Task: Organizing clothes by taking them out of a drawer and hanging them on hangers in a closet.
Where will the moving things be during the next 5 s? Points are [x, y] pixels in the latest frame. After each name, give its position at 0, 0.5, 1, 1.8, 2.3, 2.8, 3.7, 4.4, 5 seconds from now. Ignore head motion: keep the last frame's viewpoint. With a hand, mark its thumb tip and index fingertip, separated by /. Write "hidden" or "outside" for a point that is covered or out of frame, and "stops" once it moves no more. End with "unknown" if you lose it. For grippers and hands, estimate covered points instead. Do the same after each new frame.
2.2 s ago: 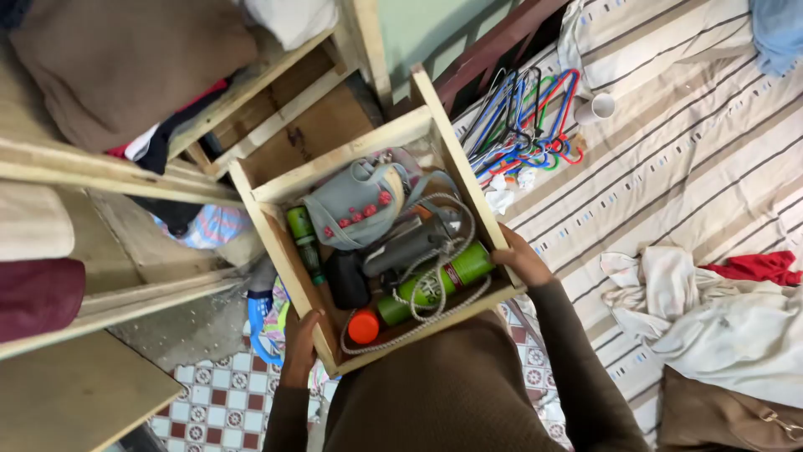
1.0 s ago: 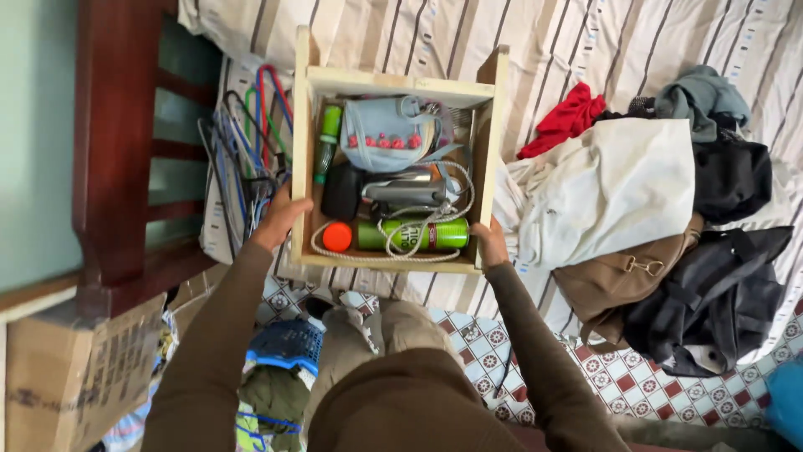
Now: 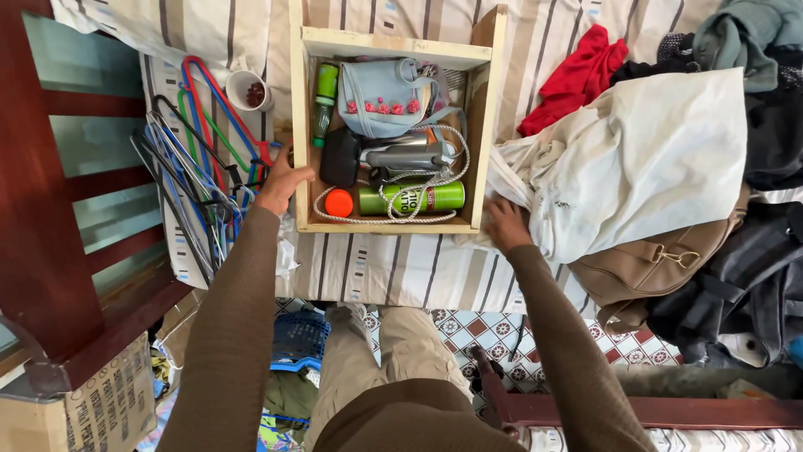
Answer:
light blue purse with pink flowers: [383, 98] [383, 98] [383, 98] [375, 80] [389, 82] [387, 201] [343, 267] [355, 138] [424, 96]
small green spray bottle: [324, 99] [324, 99] [321, 72] [306, 51] [315, 68] [335, 64] stops
pink floral shower cap: [434, 85] [434, 85] [434, 85] [434, 85] [434, 85] [434, 85] [395, 89] [535, 140] [535, 216]
black hair pick comb: hidden hidden hidden hidden hidden hidden [447, 68] [435, 81] [435, 81]
white garment: [627, 163] [629, 162] [667, 142] stops
left hand: [312, 172]/[307, 144] [312, 150]/[274, 121] [328, 117]/[305, 76] [313, 59]/[304, 40] [323, 115]/[316, 106] [376, 198]/[370, 142] [319, 290]/[319, 258] [331, 153]/[299, 122] [443, 84]/[448, 41]
right hand: [487, 226]/[484, 207] [499, 254]/[499, 239] [385, 112]/[385, 102] [405, 76]/[430, 73] [426, 80]/[417, 78] [420, 199]/[416, 182] [430, 79]/[457, 60] [562, 184]/[574, 175] [551, 248]/[545, 248]

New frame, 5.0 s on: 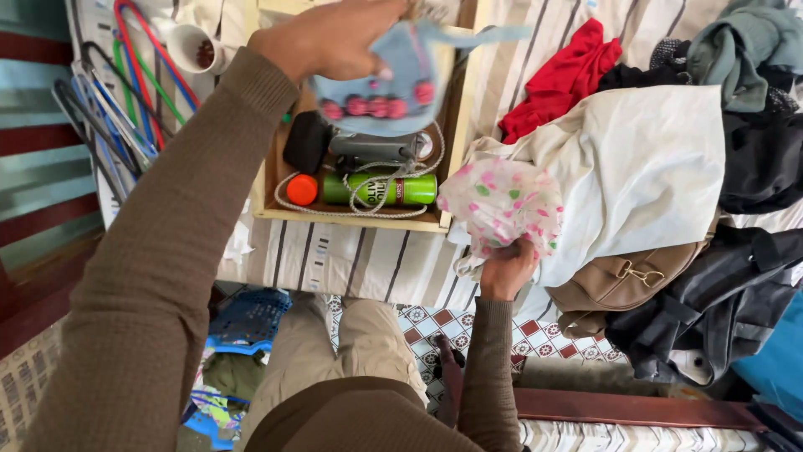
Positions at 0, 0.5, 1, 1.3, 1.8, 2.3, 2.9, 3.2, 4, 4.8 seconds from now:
light blue purse with pink flowers: [379, 83] [340, 98] [348, 109] [344, 101] [352, 95] [353, 86] [339, 72] [311, 68] [335, 72] [335, 72]
pink floral shower cap: [504, 205] [470, 237] [420, 159] [412, 121] [430, 123] [452, 142] [427, 242] [377, 201] [405, 116] [397, 43]
black hair pick comb: [397, 64] [397, 64] [397, 64] [420, 68] [463, 75] [515, 83] [455, 139] [425, 95] hidden hidden
left hand: [392, 72]/[397, 25] [345, 78]/[352, 64] [354, 85]/[356, 75] [340, 77]/[347, 67] [340, 76]/[353, 66] [353, 64]/[362, 51] [421, 100]/[433, 83] [385, 84]/[385, 77] [361, 96]/[360, 69] [387, 107]/[389, 82]
right hand: [514, 240]/[508, 240] [532, 234]/[517, 214] [453, 79]/[428, 96] [390, 55]/[376, 42] [392, 83]/[371, 47] [527, 83]/[529, 79] [477, 166]/[472, 153] [431, 118]/[431, 102] [482, 81]/[472, 77] [411, 93]/[397, 46]

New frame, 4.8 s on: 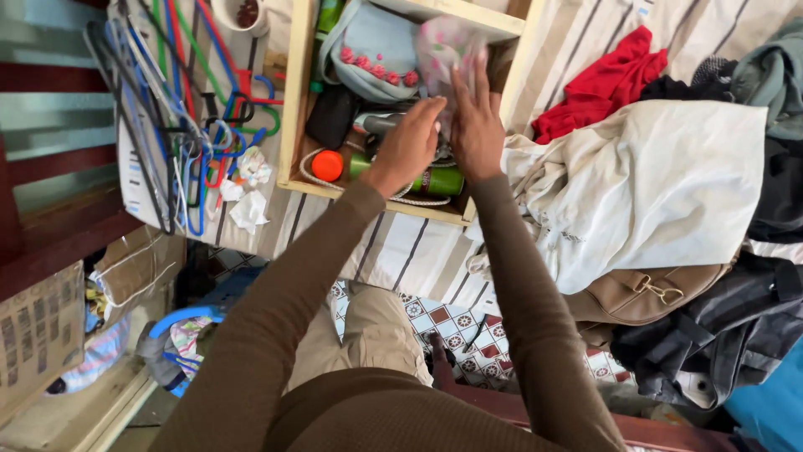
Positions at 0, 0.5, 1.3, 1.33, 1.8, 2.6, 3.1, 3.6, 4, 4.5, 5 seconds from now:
pink floral shower cap: [449, 56] [452, 97] [375, 145] stops
white wire hanger: [157, 107] [157, 107] [157, 107] [157, 107] [157, 107] [157, 107] [90, 204] [107, 259] [137, 298] [121, 303] [109, 233]
black hanger: [130, 126] [130, 126] [130, 126] [130, 126] [130, 126] [32, 235] outside outside outside outside outside
left hand: [437, 123]/[443, 98] [360, 224]/[369, 200] [234, 294]/[218, 280] [228, 294]/[210, 281] [153, 256]/[120, 240] [149, 244]/[140, 237] [127, 256]/[126, 259] [45, 280]/[45, 271] [153, 223]/[149, 208] [170, 272]/[184, 260] [127, 219]/[122, 204]
right hand: [462, 112]/[460, 65] [457, 141]/[458, 119] [256, 281]/[254, 265] [252, 282]/[251, 265] [195, 300]/[201, 285] [162, 255]/[173, 241] [142, 205]/[154, 198] [215, 251]/[211, 251] [256, 281]/[249, 281] [246, 260]/[241, 257] [239, 248]/[245, 232]

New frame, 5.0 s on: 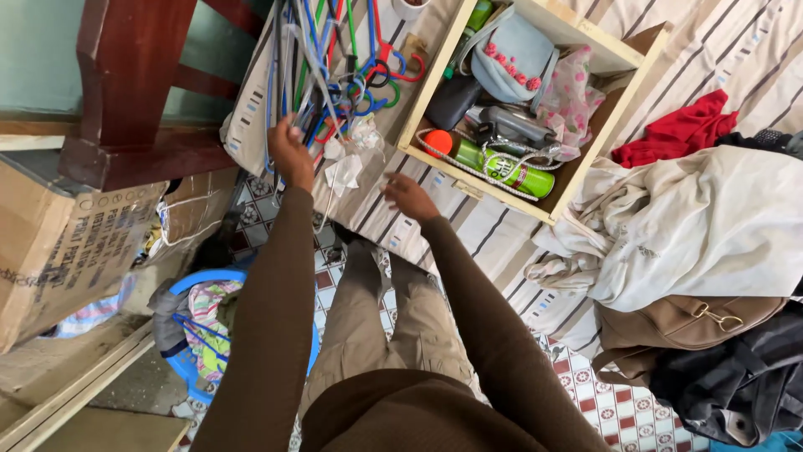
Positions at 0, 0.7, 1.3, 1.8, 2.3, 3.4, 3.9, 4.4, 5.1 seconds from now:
white wire hanger: [324, 126] [303, 119] [382, 245] hidden hidden hidden hidden hidden hidden
left hand: [291, 132]/[293, 116] [298, 126]/[282, 108] [481, 412]/[513, 407] outside outside outside outside outside outside
right hand: [383, 187]/[383, 177] [396, 227]/[395, 220] [479, 377]/[486, 366] outside outside outside outside outside outside

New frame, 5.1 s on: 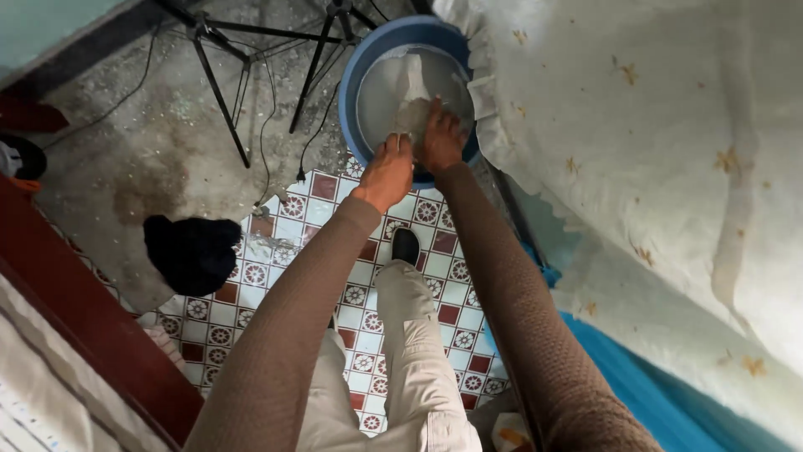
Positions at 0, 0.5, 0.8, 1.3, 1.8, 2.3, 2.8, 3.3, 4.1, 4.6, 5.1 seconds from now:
grey cleaning rag: [415, 107] [412, 132] [418, 122] [423, 141] [406, 148] [415, 143] [416, 145] [416, 155] [424, 138] [428, 143] [428, 172]
left hand: [410, 168]/[405, 139] [409, 94]/[397, 103] [420, 98]/[410, 85] [430, 107]/[427, 99] [421, 141]/[427, 129] [431, 138]/[424, 127] [427, 135]/[423, 128] [435, 124]/[421, 132] [453, 144]/[441, 129] [442, 140]/[433, 125] [443, 145]/[432, 131]
right hand: [411, 147]/[436, 100] [425, 124]/[419, 113] [435, 124]/[434, 116] [421, 127]/[407, 129] [394, 158]/[392, 159] [399, 155]/[398, 153] [397, 153]/[403, 147] [388, 159]/[406, 141] [409, 170]/[410, 166] [408, 165]/[416, 164] [409, 176]/[419, 166]

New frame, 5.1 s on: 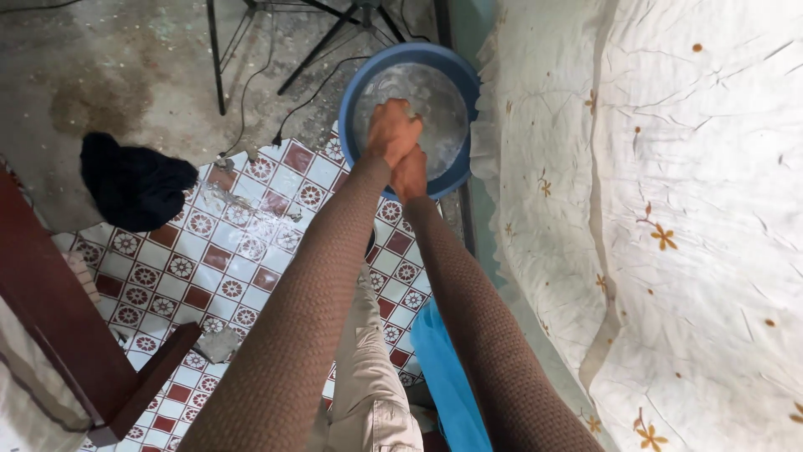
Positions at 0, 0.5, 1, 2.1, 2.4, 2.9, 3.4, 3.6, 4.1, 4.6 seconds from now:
grey cleaning rag: [401, 141] [360, 183] outside outside outside outside [38, 210] [87, 136] [129, 74] [148, 68]
left hand: [416, 116]/[404, 102] [382, 187]/[374, 165] outside outside outside outside [54, 134]/[61, 132] [79, 68]/[76, 69] [132, 31]/[127, 32] [135, 21]/[122, 16]
right hand: [377, 146]/[386, 138] [340, 208]/[338, 182] outside outside outside outside [6, 260]/[16, 268] [70, 178]/[80, 179] [90, 111]/[96, 114] [109, 109]/[144, 120]

